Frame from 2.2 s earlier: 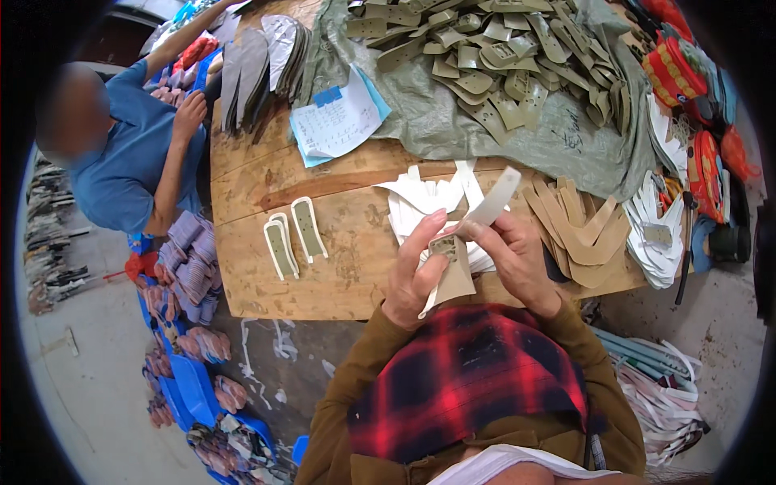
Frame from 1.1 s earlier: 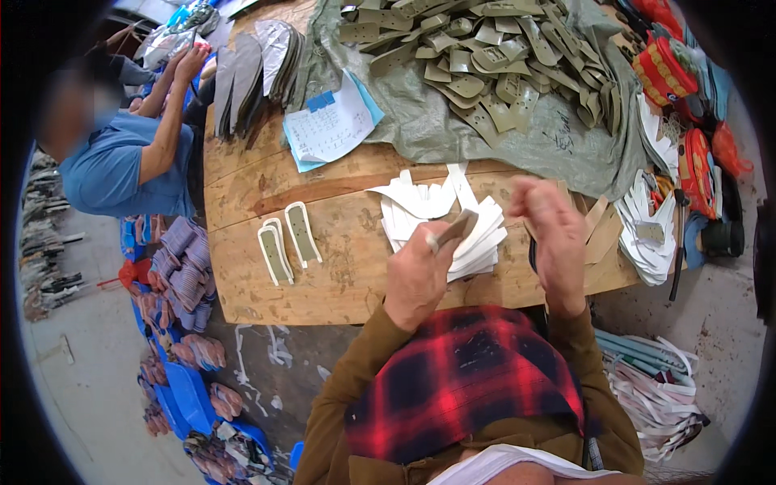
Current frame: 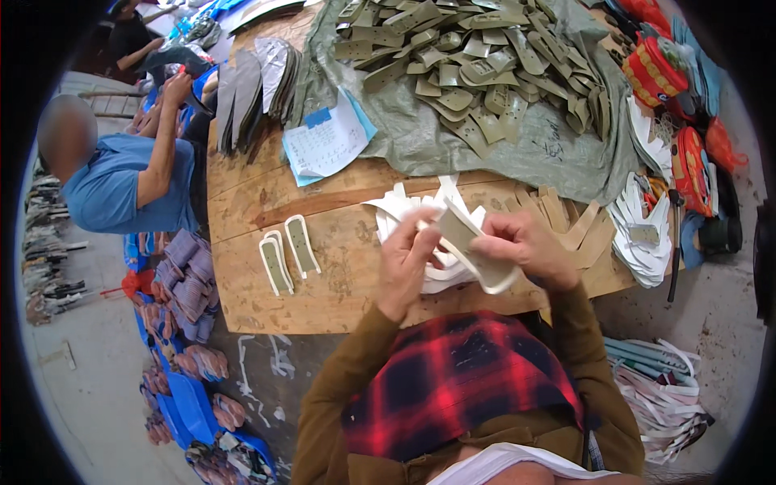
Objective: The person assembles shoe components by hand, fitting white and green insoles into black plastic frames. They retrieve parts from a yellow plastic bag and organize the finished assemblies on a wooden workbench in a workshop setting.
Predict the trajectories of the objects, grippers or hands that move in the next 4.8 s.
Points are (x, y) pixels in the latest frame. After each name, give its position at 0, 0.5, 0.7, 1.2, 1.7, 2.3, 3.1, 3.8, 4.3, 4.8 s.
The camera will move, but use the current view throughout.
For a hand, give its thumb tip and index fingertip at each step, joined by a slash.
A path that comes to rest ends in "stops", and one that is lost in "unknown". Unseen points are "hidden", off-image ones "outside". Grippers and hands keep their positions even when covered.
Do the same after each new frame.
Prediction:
olive green perforated piece with white trim: (473, 247) (480, 309) (478, 304) (476, 282) (478, 257) (460, 235) (452, 253) (291, 258) stops
white U-shaped strip: (409, 209) (409, 209) (409, 209) (409, 209) (409, 209) (409, 209) (409, 209) (403, 213) (410, 229) (449, 225)
left hand: (434, 223)/(438, 217) (465, 310)/(454, 310) (460, 302)/(451, 304) (458, 284)/(458, 289) (464, 264)/(473, 269) (425, 223)/(463, 247) (440, 246)/(471, 266) (431, 267)/(422, 249) (434, 244)/(445, 233) (416, 219)/(442, 213)
right hand: (475, 247)/(484, 254) (476, 292)/(476, 280) (468, 292)/(478, 280) (471, 250)/(481, 250) (495, 208)/(487, 226) (473, 231)/(449, 190) (463, 227)/(450, 220) (436, 222)/(432, 204) (435, 255)/(434, 230) (473, 70)/(500, 61)

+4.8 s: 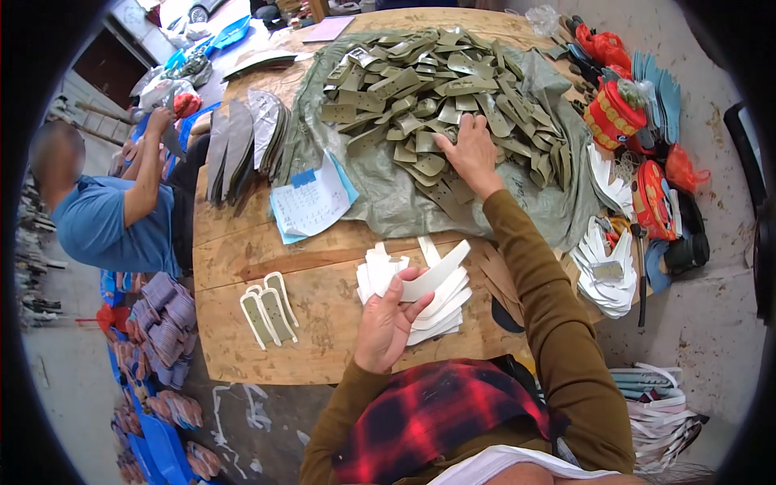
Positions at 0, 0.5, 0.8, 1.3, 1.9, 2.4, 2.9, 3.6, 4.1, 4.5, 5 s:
white U-shaped strip: (422, 284) (431, 296) (409, 321) (376, 322) (376, 322) (376, 322) (376, 322) (376, 322) (384, 343) (406, 320) (399, 320)
olive green perforated piece: hidden (477, 151) (476, 150) (499, 188) (478, 249) (486, 249) (510, 244) (491, 266) (482, 283) (452, 289) (450, 293)
left hand: (391, 279)/(414, 273) (403, 285)/(427, 281) (398, 309)/(397, 295) (444, 287)/(432, 256) (483, 292)/(466, 261) (483, 280)/(476, 270) (402, 249)/(402, 242) (358, 338)/(360, 334) (392, 330)/(406, 321) (410, 302)/(431, 288) (408, 300)/(435, 288)
right hand: (439, 136)/(463, 125) (485, 180)/(497, 163) (466, 171)/(487, 155) (507, 183)/(491, 183) (479, 243)/(462, 238) (487, 248)/(471, 243) (511, 235)/(499, 235) (500, 257)/(486, 247) (492, 284)/(480, 264) (447, 306)/(446, 279) (445, 306)/(446, 280)

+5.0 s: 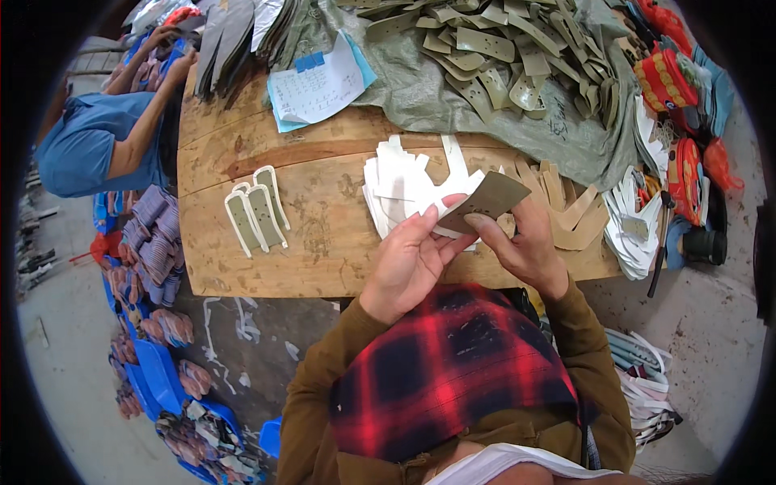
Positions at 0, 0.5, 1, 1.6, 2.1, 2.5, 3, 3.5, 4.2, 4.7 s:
white U-shaped strip: (439, 224) (441, 224) (483, 177) (536, 172) (541, 217) (494, 260) (470, 207) (502, 171) (477, 177) (428, 194)
olive green perforated piece: (483, 204) (481, 207) (475, 241) (463, 231) (473, 213) (453, 234) (451, 225) (431, 239) (460, 216) (433, 196)
left hand: (428, 205)/(462, 195) (429, 205)/(463, 195) (429, 203)/(428, 194) (440, 231)/(449, 208) (425, 199)/(456, 189) (448, 195)/(449, 207) (463, 245)/(471, 207) (447, 239)/(436, 218) (440, 218)/(440, 203) (438, 212)/(434, 199)
right hand: (473, 219)/(480, 188) (473, 221)/(476, 194) (480, 247)/(482, 226) (473, 239)/(472, 219) (474, 235)/(472, 208) (452, 257)/(444, 225) (464, 233)/(454, 205) (461, 197)/(444, 197) (475, 198)/(464, 188) (542, 166)/(516, 155)

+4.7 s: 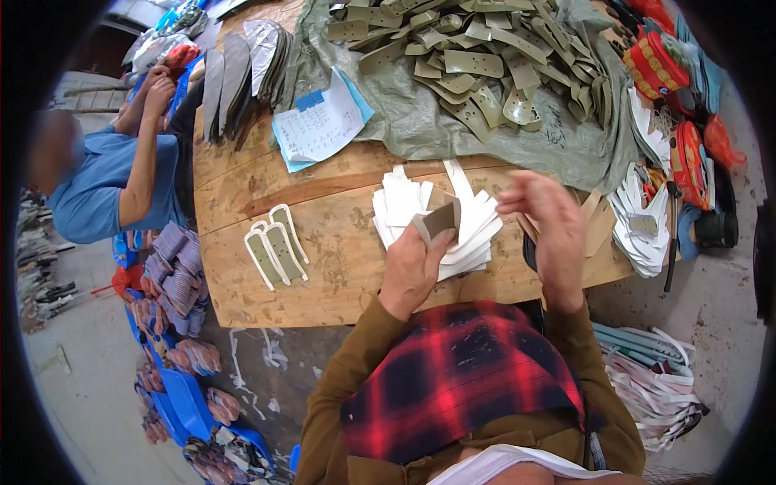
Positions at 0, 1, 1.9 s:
white U-shaped strip: (424, 230) (457, 281) (508, 303)
olive green perforated piece: (440, 222) (443, 238) (485, 288)
left hand: (446, 237)/(442, 225) (415, 206)/(438, 207) (460, 280)/(455, 290)
right hand: (537, 184)/(512, 176) (448, 235)/(456, 249) (476, 260)/(481, 257)

